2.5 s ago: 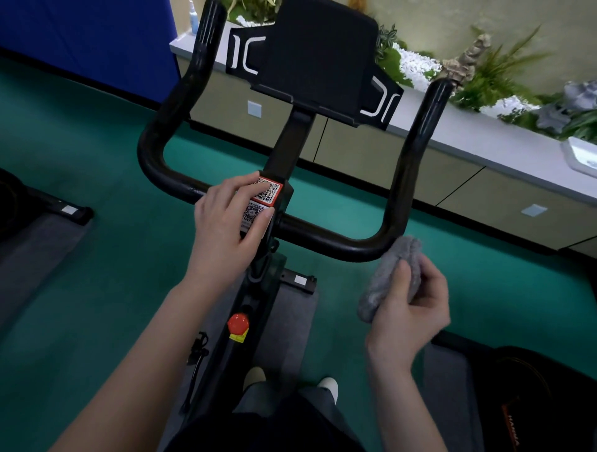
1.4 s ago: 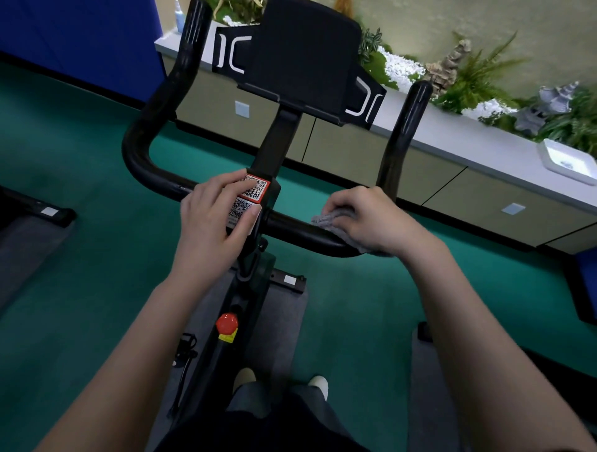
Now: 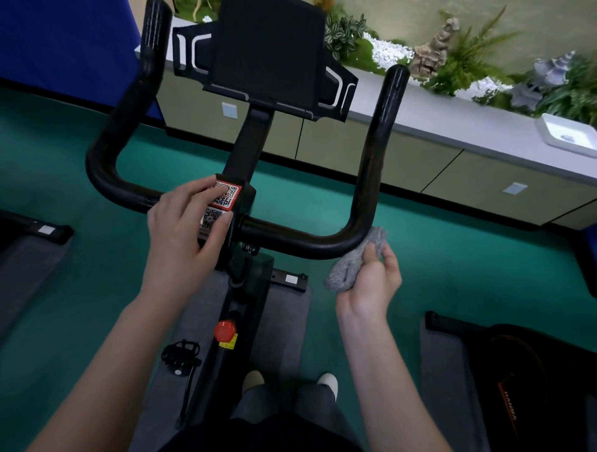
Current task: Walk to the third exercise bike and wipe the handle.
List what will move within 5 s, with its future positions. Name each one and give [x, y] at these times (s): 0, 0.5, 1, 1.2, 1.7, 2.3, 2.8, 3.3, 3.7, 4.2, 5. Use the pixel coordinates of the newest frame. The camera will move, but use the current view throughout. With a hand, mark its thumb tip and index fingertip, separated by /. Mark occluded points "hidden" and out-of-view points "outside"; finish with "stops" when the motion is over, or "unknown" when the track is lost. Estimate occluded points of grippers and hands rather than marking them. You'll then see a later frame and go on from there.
gray cleaning cloth: [353, 262] [356, 257] [383, 213] [386, 181] [353, 184] [349, 201] [343, 171] [394, 215] [371, 218] [398, 157] [372, 125]
left hand: [224, 214]/[223, 189] [345, 244]/[335, 227] [349, 238]/[339, 232] [352, 241]/[340, 233] [355, 238]/[344, 227] [355, 236]/[346, 227] [356, 237]/[346, 229] [386, 207]/[363, 187] [378, 211]/[358, 188] [382, 192]/[358, 175] [379, 192]/[364, 162]
right hand: [364, 248]/[374, 237] [368, 241]/[375, 232] [386, 208]/[384, 194] [381, 181]/[373, 163] [347, 181]/[334, 181] [338, 214]/[335, 214] [343, 172]/[336, 173] [396, 203]/[399, 191] [369, 193]/[361, 183] [403, 146]/[407, 133] [379, 123]/[369, 124]

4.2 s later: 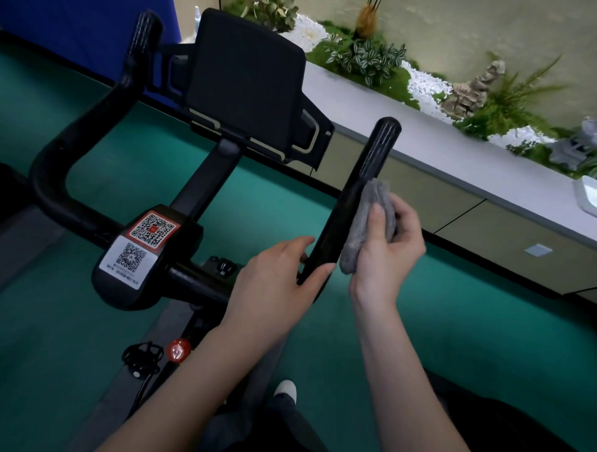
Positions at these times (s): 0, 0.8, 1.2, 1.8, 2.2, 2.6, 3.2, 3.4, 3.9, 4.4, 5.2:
gray cleaning cloth: [368, 222] [345, 180] [366, 172] [364, 223] [389, 179] [410, 136] [362, 127] [390, 109] [382, 112] [354, 149] [340, 160]
left hand: [335, 263]/[318, 233] [338, 258]/[329, 219] [339, 259]/[331, 221] [340, 260]/[336, 221] [340, 261]/[333, 222] stops
right hand: [376, 211]/[381, 198] [352, 180]/[343, 178] [372, 173]/[363, 164] [372, 213]/[379, 203] [394, 169]/[404, 158] [417, 124]/[423, 107] [354, 125]/[350, 127] [388, 101]/[379, 100] [368, 110]/[362, 114] [350, 151]/[337, 154] [348, 149]/[328, 160]

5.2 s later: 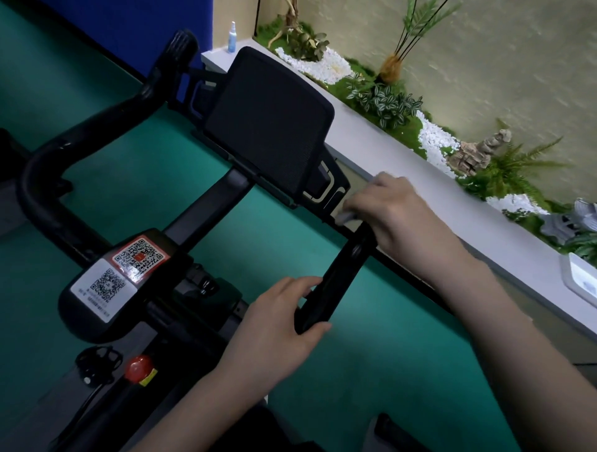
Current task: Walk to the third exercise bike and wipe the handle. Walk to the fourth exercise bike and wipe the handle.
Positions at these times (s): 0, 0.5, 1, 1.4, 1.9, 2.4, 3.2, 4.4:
gray cleaning cloth: [349, 216] [362, 285] [358, 267] [378, 239] [423, 207] [414, 293] outside outside
left hand: [332, 323]/[329, 277] [329, 325]/[331, 280] [331, 325]/[333, 280] [332, 325]/[330, 279] [333, 324]/[330, 277] [339, 326]/[332, 280] [414, 411]/[412, 364] [459, 385]/[449, 358]
right hand: [359, 208]/[337, 215] [368, 265]/[370, 253] [367, 241]/[363, 233] [383, 212]/[382, 204] [429, 193]/[433, 178] [425, 277]/[427, 265] outside [569, 447]/[574, 436]

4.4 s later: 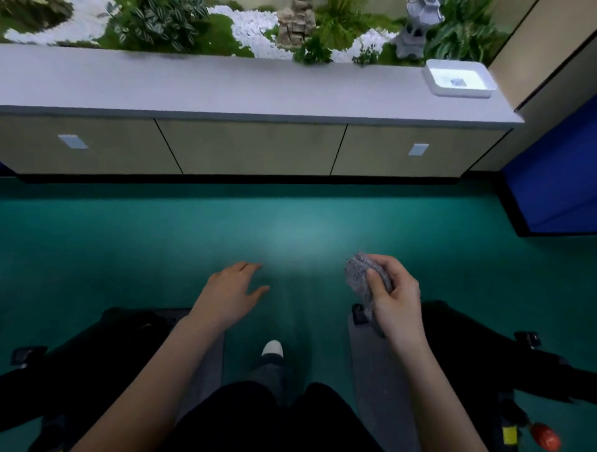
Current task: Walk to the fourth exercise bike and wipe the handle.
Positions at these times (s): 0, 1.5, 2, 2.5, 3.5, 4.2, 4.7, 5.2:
gray cleaning cloth: [365, 284] [238, 90] [132, 40] [58, 20] outside outside outside outside
left hand: [268, 283]/[261, 260] [186, 139]/[171, 139] [100, 105]/[85, 109] [37, 89]/[20, 98] outside outside outside outside
right hand: [367, 272]/[362, 261] [230, 82]/[228, 77] [126, 31]/[127, 34] [46, 15]/[44, 7] outside outside outside outside

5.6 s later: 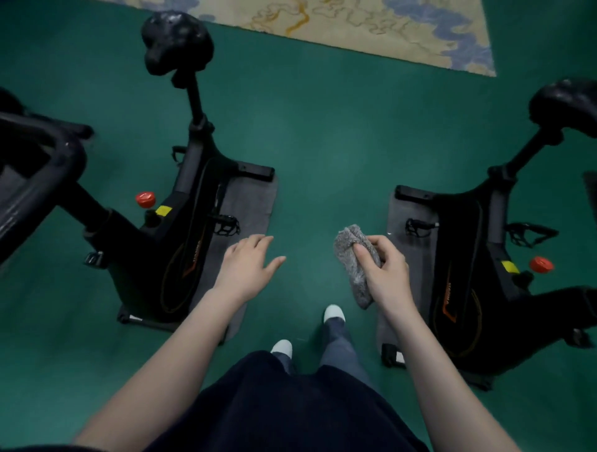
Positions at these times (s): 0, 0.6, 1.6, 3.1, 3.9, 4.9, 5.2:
gray cleaning cloth: [354, 261] [357, 187] [146, 128] outside outside outside outside
left hand: [282, 255]/[270, 232] [275, 223]/[248, 213] [160, 238]/[137, 255] outside outside outside outside
right hand: [355, 245]/[356, 247] [351, 174]/[350, 176] [131, 120]/[129, 121] outside outside outside outside

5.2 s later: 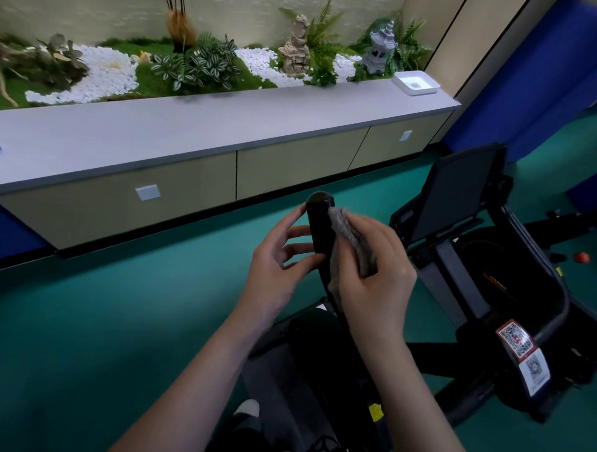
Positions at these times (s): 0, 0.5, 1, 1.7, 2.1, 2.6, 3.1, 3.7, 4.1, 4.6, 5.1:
gray cleaning cloth: [347, 250] [344, 234] [316, 216] [308, 273] [301, 274] [354, 196] [337, 206] [335, 227] [341, 247] [357, 277] [382, 285]
left hand: [323, 255]/[310, 206] [323, 259]/[313, 218] [334, 276]/[320, 248] [340, 296]/[324, 274] [344, 315]/[331, 291] [349, 305]/[330, 274] [338, 288]/[329, 266] [340, 283]/[330, 265] [336, 287]/[323, 263] [334, 294]/[318, 268] [332, 294]/[323, 268]
right hand: [348, 236]/[349, 215] [345, 232]/[340, 209] [321, 218]/[304, 203] [319, 269]/[304, 269] [315, 278]/[300, 276] [357, 183]/[343, 170] [336, 195]/[327, 197] [335, 212]/[318, 209] [341, 231]/[322, 228] [353, 264]/[334, 262] [383, 278]/[375, 262]

